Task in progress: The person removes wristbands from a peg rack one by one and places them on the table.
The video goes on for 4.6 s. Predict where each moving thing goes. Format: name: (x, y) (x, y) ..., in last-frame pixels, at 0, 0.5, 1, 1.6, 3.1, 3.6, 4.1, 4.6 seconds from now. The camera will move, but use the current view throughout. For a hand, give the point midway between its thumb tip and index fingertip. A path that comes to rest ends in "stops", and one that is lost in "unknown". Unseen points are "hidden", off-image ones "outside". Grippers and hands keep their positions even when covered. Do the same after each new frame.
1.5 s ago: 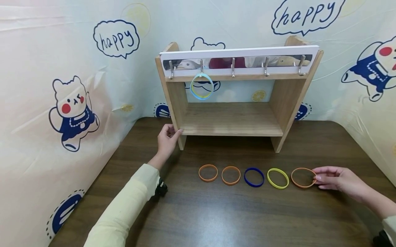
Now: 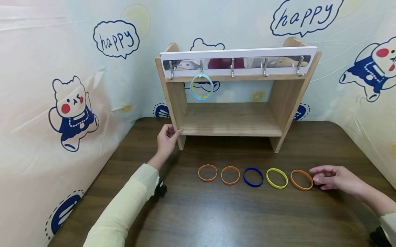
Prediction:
right hand: (307, 176) (305, 166) (299, 153) (281, 141) (228, 108) (216, 100) (208, 94) (205, 92)

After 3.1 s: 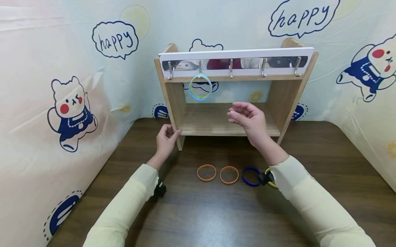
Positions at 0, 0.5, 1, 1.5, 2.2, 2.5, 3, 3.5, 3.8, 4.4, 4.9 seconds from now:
right hand: (227, 108) (215, 100) (206, 94) (204, 92) (203, 90) (203, 91) (204, 91) (207, 88) (207, 87) (207, 83) (207, 83)

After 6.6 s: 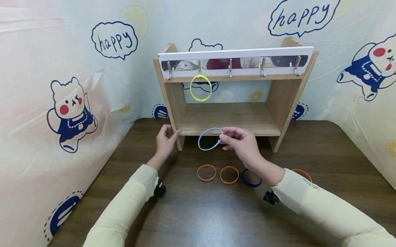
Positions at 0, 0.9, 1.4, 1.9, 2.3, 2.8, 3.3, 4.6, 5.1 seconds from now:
light blue wristband: (210, 139) (210, 169) (209, 183) (206, 195) (206, 196) stops
right hand: (214, 134) (214, 162) (212, 178) (209, 189) (208, 191) (208, 193) (208, 195) (210, 157) (210, 129)

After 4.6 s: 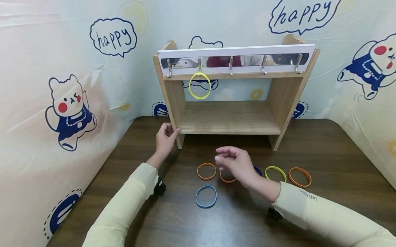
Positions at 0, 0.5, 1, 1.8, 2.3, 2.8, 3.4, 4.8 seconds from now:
yellow wristband: (200, 86) (200, 86) (200, 86) (200, 86) (200, 86) (201, 86) (198, 83) (201, 101)
right hand: (210, 156) (210, 128) (207, 103) (201, 90) (201, 89) (203, 87) (203, 84) (206, 100)

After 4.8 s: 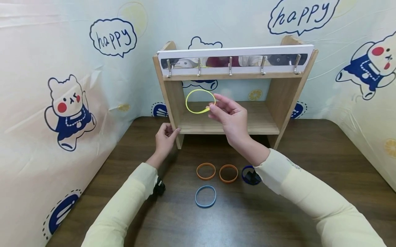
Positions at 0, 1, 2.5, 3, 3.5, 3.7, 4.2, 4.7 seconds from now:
yellow wristband: (200, 102) (219, 132) (234, 175) (235, 185) (235, 193) (235, 196) stops
right hand: (206, 100) (223, 131) (238, 172) (239, 182) (238, 189) (237, 192) stops

